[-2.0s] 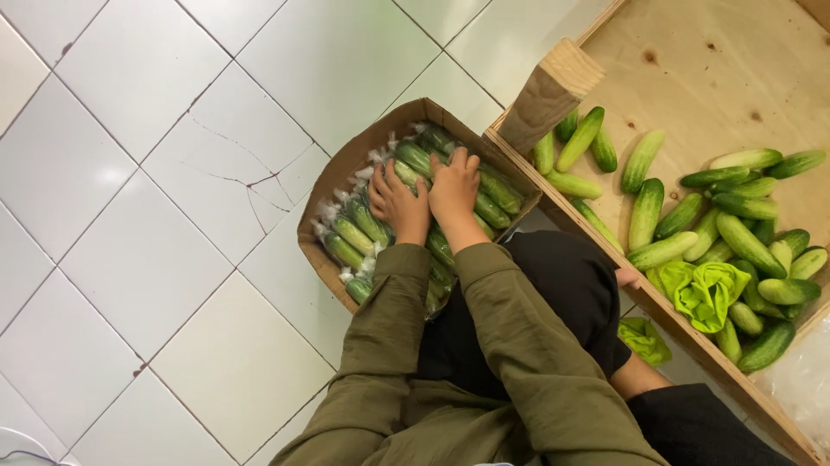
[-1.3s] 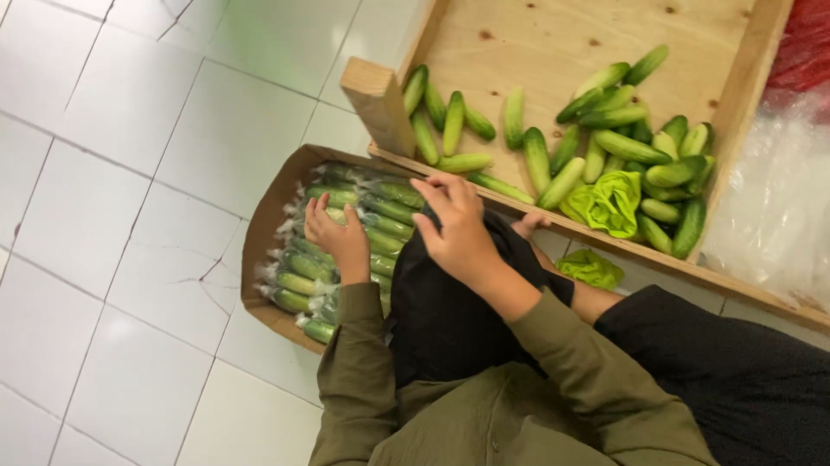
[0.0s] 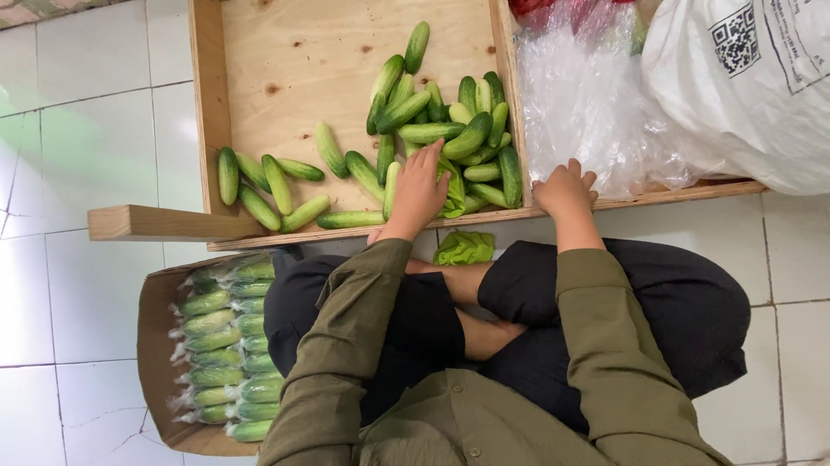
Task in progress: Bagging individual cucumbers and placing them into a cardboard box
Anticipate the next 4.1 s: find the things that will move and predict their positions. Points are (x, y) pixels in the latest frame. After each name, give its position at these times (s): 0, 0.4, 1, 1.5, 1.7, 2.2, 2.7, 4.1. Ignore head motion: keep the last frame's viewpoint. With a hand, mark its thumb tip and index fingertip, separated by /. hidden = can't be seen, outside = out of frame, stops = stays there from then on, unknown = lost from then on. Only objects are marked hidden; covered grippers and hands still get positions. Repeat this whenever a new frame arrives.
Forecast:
lime green cloth: (450, 189) (443, 184) (475, 192) (470, 196) (473, 181) (442, 190) (459, 222) (458, 241)
green cucumber: (468, 136) (468, 136) (468, 136) (468, 136) (458, 151) (434, 186) (455, 187) (454, 229)
left hand: (447, 175)/(442, 141) (449, 180)/(431, 151) (478, 182)/(474, 175) (457, 171)/(452, 150) (461, 155)/(457, 138) (427, 157)/(445, 176) (435, 166)/(455, 164) (438, 211)/(458, 192)
right hand: (537, 184)/(559, 174) (537, 183)/(552, 170) (479, 202)/(476, 171) (480, 206)/(475, 179) (485, 189)/(490, 154) (423, 216)/(447, 164) (449, 191)/(454, 176) (438, 229)/(454, 224)

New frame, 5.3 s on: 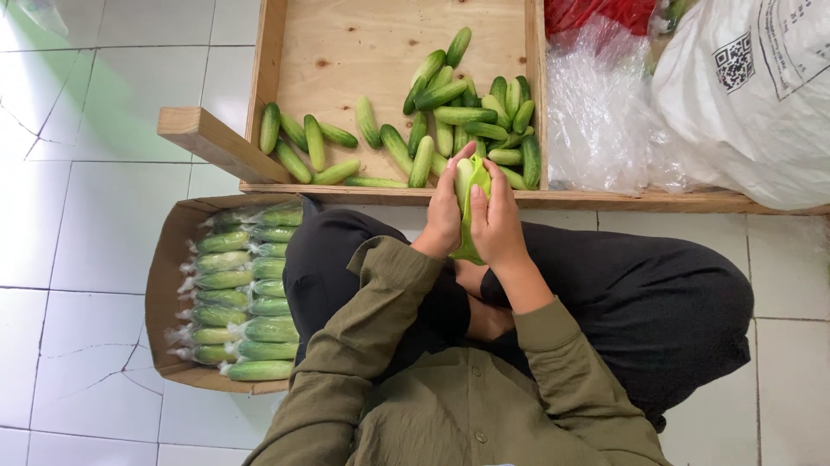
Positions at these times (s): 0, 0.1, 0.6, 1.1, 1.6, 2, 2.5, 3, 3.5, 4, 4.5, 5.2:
lime green cloth: (472, 211) (471, 210) (473, 191) (467, 168) (485, 192) (460, 167) (489, 190) (447, 165) (462, 171) (470, 180) (471, 166) (471, 160)
green cucumber: (464, 185) (464, 185) (463, 174) (449, 162) (470, 179) (456, 181) (474, 205) (439, 162) (451, 170) (450, 165) (463, 162) (464, 168)
left hand: (448, 164)/(464, 144) (440, 161)/(458, 142) (443, 159)/(460, 139) (450, 153)/(446, 147) (468, 154)/(471, 141) (439, 154)/(459, 147) (469, 171)/(481, 153) (436, 138)/(455, 144) (440, 157)/(445, 170) (440, 147)/(455, 138) (453, 146)/(473, 132) (466, 153)/(487, 151)
right hand: (476, 185)/(485, 157) (475, 182)/(484, 158) (473, 165)/(475, 151) (457, 176)/(469, 141) (488, 157)/(487, 160) (466, 172)/(462, 135) (486, 151)/(485, 174) (434, 183)/(430, 158) (452, 181)/(458, 155) (454, 182)/(465, 168) (448, 176)/(470, 131) (461, 170)/(460, 136)

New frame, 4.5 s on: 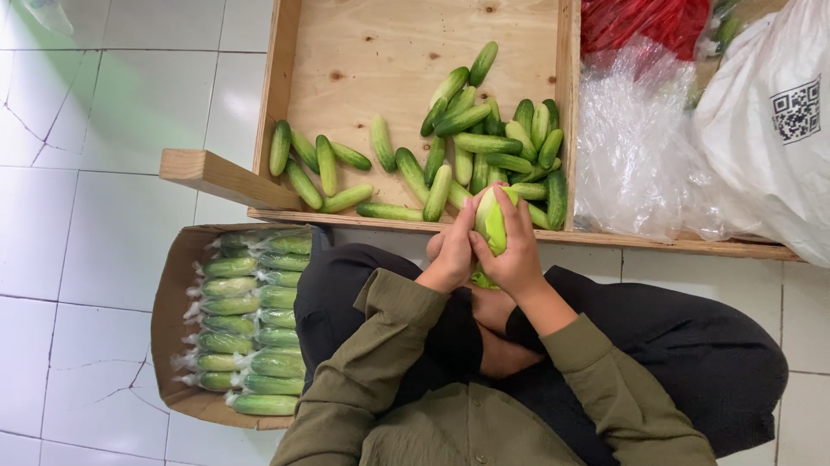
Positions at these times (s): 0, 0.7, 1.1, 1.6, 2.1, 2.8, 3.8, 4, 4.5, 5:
lime green cloth: (495, 227) (497, 218) (488, 222) (489, 215) (472, 222) (488, 221) stops
green cucumber: (486, 216) (487, 221) (479, 207) (480, 215) (440, 198) (515, 239) (583, 294) (583, 295) (603, 290) (620, 284)
small clear plastic bag: hidden hidden hidden hidden hidden hidden hidden hidden (625, 188) (608, 181)
left hand: (477, 197)/(499, 179) (490, 203)/(513, 200) (471, 200)/(478, 185) (489, 217)/(488, 194) (413, 187)/(423, 187) (507, 221)/(504, 211) (618, 225)/(611, 207) (613, 221)/(603, 211) (611, 200)/(604, 199) (586, 199)/(583, 197)
right hand: (470, 231)/(496, 186) (483, 224)/(486, 191) (465, 231)/(500, 192) (484, 223)/(481, 194) (460, 232)/(478, 194) (508, 266)/(524, 216) (575, 302)/(589, 273) (577, 302)/(590, 274) (592, 294)/(607, 269) (611, 286)/(623, 270)

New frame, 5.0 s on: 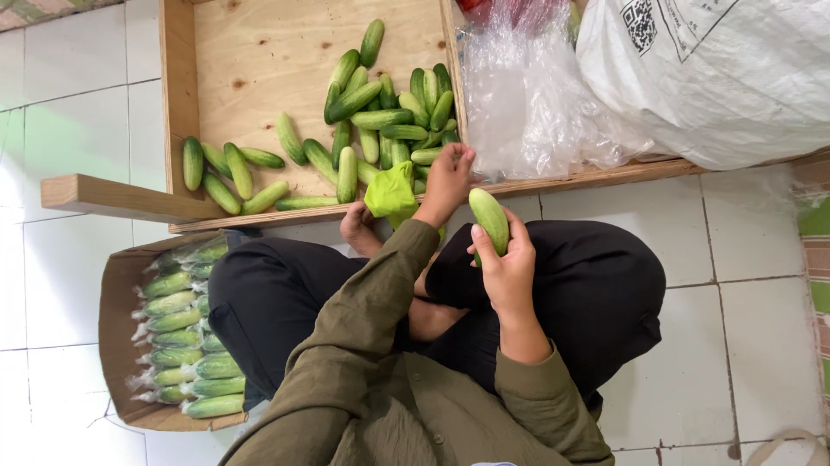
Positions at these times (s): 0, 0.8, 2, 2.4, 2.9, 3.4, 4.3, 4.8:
green cucumber: (489, 223) (506, 220) (386, 213) (374, 211) (345, 221) (322, 236) (347, 259) (320, 252)
small clear plastic bag: (490, 129) (447, 223) (360, 211) (374, 222) (368, 228) (329, 249) (329, 251) (320, 195)
left hand: (473, 151)/(473, 150) (412, 298)/(412, 293) (360, 235)/(355, 225) (362, 242)/(363, 236) (370, 267)/(369, 221) (353, 253)/(337, 228) (356, 277)/(369, 234) (318, 257)/(336, 218)
right hand: (476, 227)/(493, 210) (485, 216)/(497, 207) (388, 231)/(421, 203) (372, 220)/(392, 189) (307, 240)/(299, 213) (315, 249)/(320, 208) (295, 240)/(304, 237) (338, 235)/(348, 213)

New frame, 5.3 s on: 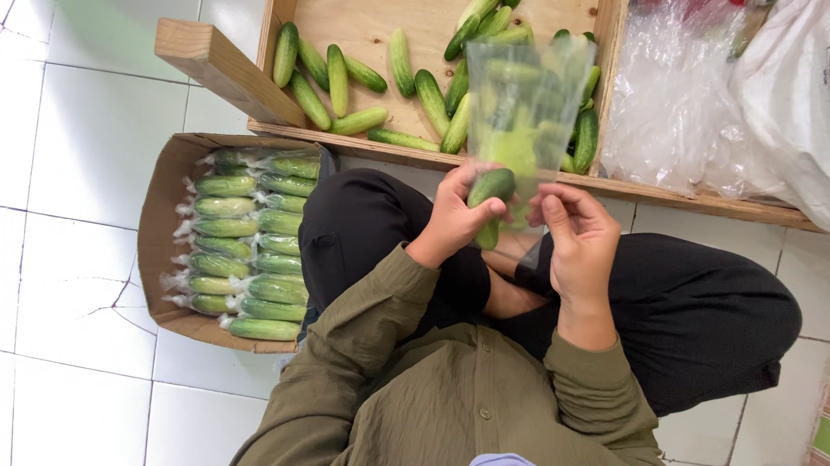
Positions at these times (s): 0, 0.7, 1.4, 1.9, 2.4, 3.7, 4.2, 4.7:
green cucumber: (489, 205) (471, 192) (477, 196) (473, 199) (492, 201) (482, 202) (473, 186) (465, 196)
small clear plastic bag: (519, 149) (462, 135) (463, 135) (454, 137) (481, 138) (473, 141) (459, 131) (447, 137)
left hand: (508, 210)/(509, 175) (458, 158)/(484, 146) (475, 167)/(481, 155) (469, 154)/(491, 147) (459, 154)/(516, 170) (495, 175)/(491, 155) (487, 162)/(479, 144) (474, 158)/(469, 147)
right hand: (546, 198)/(543, 188) (490, 220)/(500, 206) (524, 223)/(516, 203) (484, 250)/(490, 220) (473, 254)/(502, 228) (501, 222)/(500, 210) (480, 222)/(493, 210) (479, 217)/(483, 212)

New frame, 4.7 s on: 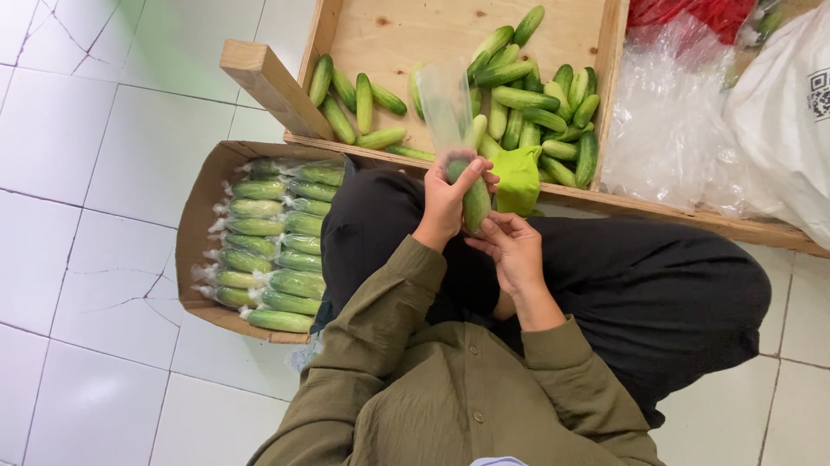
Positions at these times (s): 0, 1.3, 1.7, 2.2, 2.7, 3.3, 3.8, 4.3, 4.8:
green cucumber: (471, 195) (485, 200) (497, 212) (492, 221) (490, 225) (495, 240) (503, 242) (539, 225) (641, 292)
small clear plastic bag: (456, 145) (495, 151) (518, 166) (517, 176) (520, 179) (534, 223) (537, 232) (574, 224) (644, 289)
left hand: (479, 161)/(475, 153) (513, 184)/(508, 163) (531, 208)/(525, 191) (529, 205)/(521, 215) (524, 199)/(516, 224) (540, 234)/(523, 252) (542, 264)/(548, 237) (562, 230)/(572, 217) (654, 243)/(632, 247)
right hand: (485, 221)/(488, 217) (518, 190)/(534, 168) (524, 175)/(532, 174) (531, 169)/(530, 165) (559, 138)/(585, 105) (581, 217)/(586, 216) (594, 205)/(602, 207) (616, 220)/(625, 222) (610, 213)/(614, 205)

